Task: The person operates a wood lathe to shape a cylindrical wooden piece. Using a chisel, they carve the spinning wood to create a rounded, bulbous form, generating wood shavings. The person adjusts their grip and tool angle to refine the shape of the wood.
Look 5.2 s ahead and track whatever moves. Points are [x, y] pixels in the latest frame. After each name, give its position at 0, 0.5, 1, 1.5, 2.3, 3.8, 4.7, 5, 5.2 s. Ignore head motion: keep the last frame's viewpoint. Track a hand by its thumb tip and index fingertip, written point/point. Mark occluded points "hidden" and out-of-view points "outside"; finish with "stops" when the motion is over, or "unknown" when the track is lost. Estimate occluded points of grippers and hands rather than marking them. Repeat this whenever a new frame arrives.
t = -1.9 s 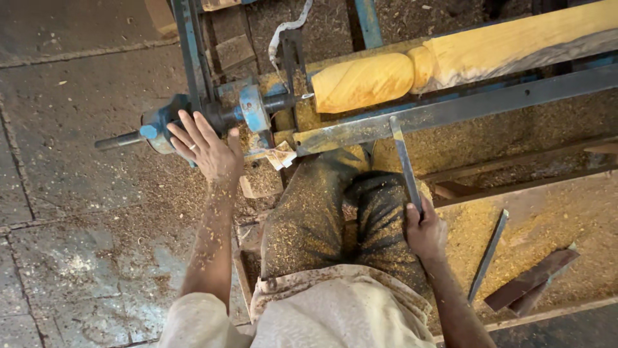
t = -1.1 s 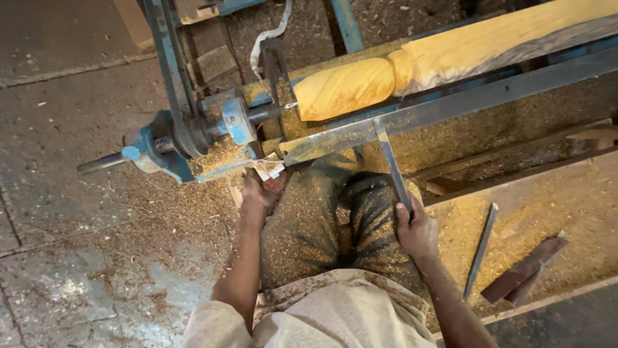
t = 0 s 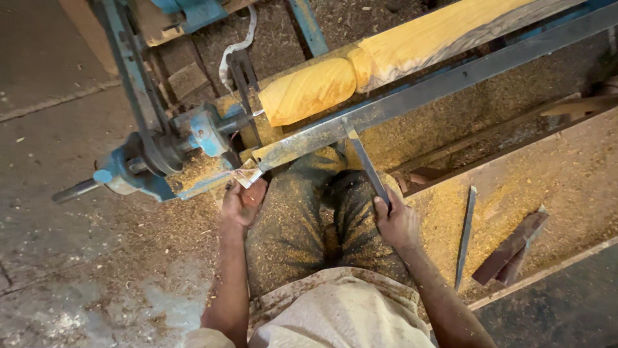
long steel turning chisel: [370, 172] [370, 173] [374, 171] [370, 167] [310, 176] [310, 170] stops
long yellow wooden workpiece: [425, 44] [420, 42] [408, 49] [425, 46] [424, 66] stops
left hand: [233, 180]/[245, 174] [299, 56]/[286, 78] [354, 112]/[334, 93] [301, 47]/[290, 60] [296, 156]/[308, 143] [293, 144]/[299, 129] stops
right hand: [378, 198]/[384, 183] [377, 200]/[383, 185] [378, 196]/[385, 183] [377, 194]/[384, 181] [323, 208]/[320, 189] [319, 199]/[318, 177] stops

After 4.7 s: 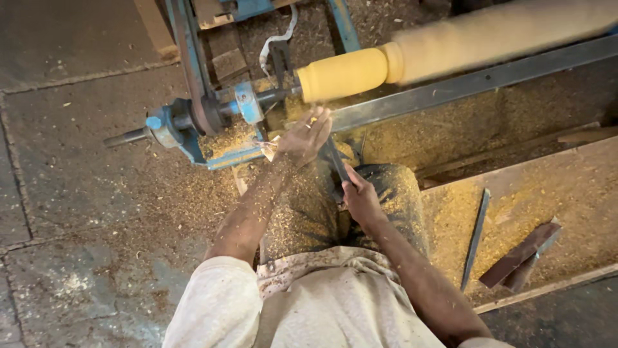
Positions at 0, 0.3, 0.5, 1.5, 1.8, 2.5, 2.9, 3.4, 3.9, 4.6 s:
long steel turning chisel: [336, 158] [336, 158] [336, 158] [334, 176] [329, 159] [334, 166] [328, 161] [331, 161] [328, 166] [331, 160]
left hand: [319, 134]/[327, 120] [321, 135]/[327, 118] [320, 137]/[326, 118] [321, 160]/[332, 137] [319, 139]/[327, 121] [319, 135]/[330, 124] [319, 138]/[328, 119] [321, 132]/[325, 116] [317, 133]/[322, 120] [314, 135]/[323, 121]
right hand: [344, 185]/[340, 164] [345, 185]/[340, 165] [344, 184]/[340, 165] [341, 194]/[338, 175] [335, 183]/[332, 164] [342, 187]/[337, 168] [332, 188]/[332, 168] [335, 184]/[334, 165] stops

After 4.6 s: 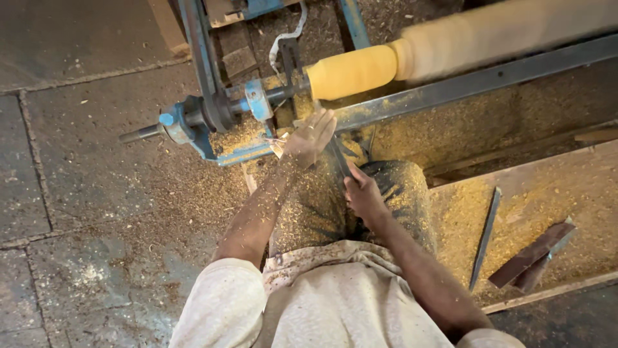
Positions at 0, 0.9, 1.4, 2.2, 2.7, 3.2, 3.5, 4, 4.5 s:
left hand: [322, 132]/[331, 118] [328, 136]/[336, 120] [325, 134]/[333, 120] [327, 137]/[337, 122] [330, 134]/[339, 119] [334, 131]/[337, 119] [334, 126]/[336, 118] [328, 122]/[332, 116] [324, 122]/[331, 115]

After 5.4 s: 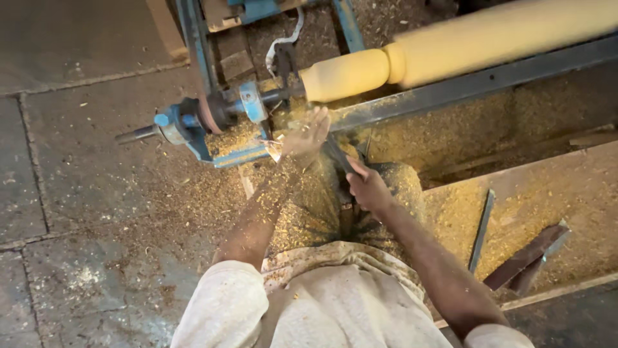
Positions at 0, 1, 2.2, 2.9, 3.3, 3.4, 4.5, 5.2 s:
left hand: [322, 132]/[330, 113] [331, 139]/[338, 125] [328, 140]/[337, 121] [325, 137]/[333, 121] [329, 144]/[340, 126] [329, 144]/[341, 125] [332, 136]/[341, 120] [329, 130]/[334, 118]
right hand: [348, 178]/[346, 160] [344, 188]/[345, 168] [345, 187]/[346, 169] [352, 183]/[350, 165] [341, 192]/[343, 172] [342, 192]/[344, 172] [351, 183]/[348, 163] [352, 183]/[349, 165]

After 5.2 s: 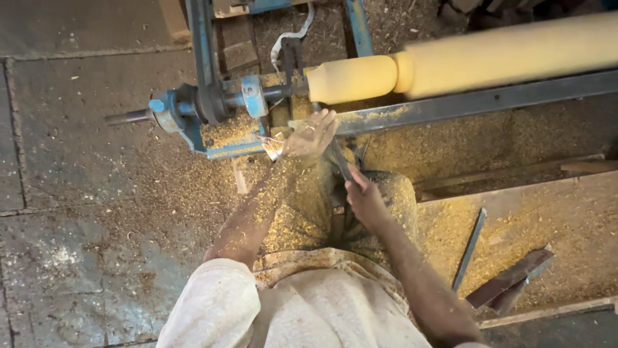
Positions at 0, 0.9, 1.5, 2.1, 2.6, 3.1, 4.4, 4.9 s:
long steel turning chisel: [341, 160] [345, 157] [340, 161] [343, 160] [313, 168] [353, 155] [344, 166] [341, 167]
left hand: [328, 128]/[335, 117] [327, 129]/[336, 113] [328, 135]/[340, 119] [326, 140]/[335, 122] [291, 176]/[281, 157] [357, 176]/[367, 181] [336, 145]/[344, 127] [334, 144]/[345, 128]
right hand: [347, 184]/[345, 166] [350, 181]/[347, 163] [342, 189]/[343, 168] [351, 185]/[349, 166] [332, 194]/[331, 174] [356, 214]/[356, 200] [350, 197]/[350, 178] [343, 197]/[345, 179]

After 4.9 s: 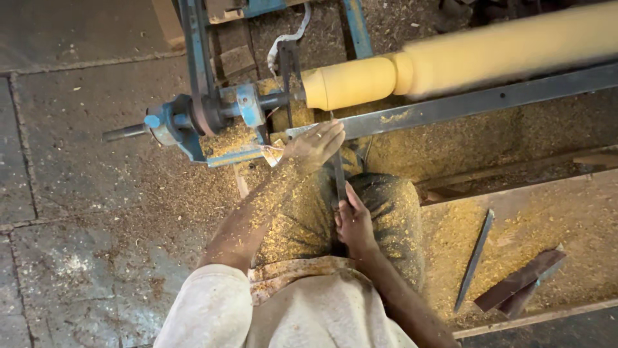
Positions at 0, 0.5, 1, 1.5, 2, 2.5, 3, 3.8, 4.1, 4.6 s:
left hand: [330, 148]/[341, 132] [333, 148]/[339, 132] [335, 146]/[339, 131] [333, 147]/[337, 132] [336, 145]/[337, 131] [330, 142]/[338, 129] [340, 134]/[341, 126] [336, 143]/[337, 128] [333, 145]/[336, 127] [328, 142]/[337, 124]

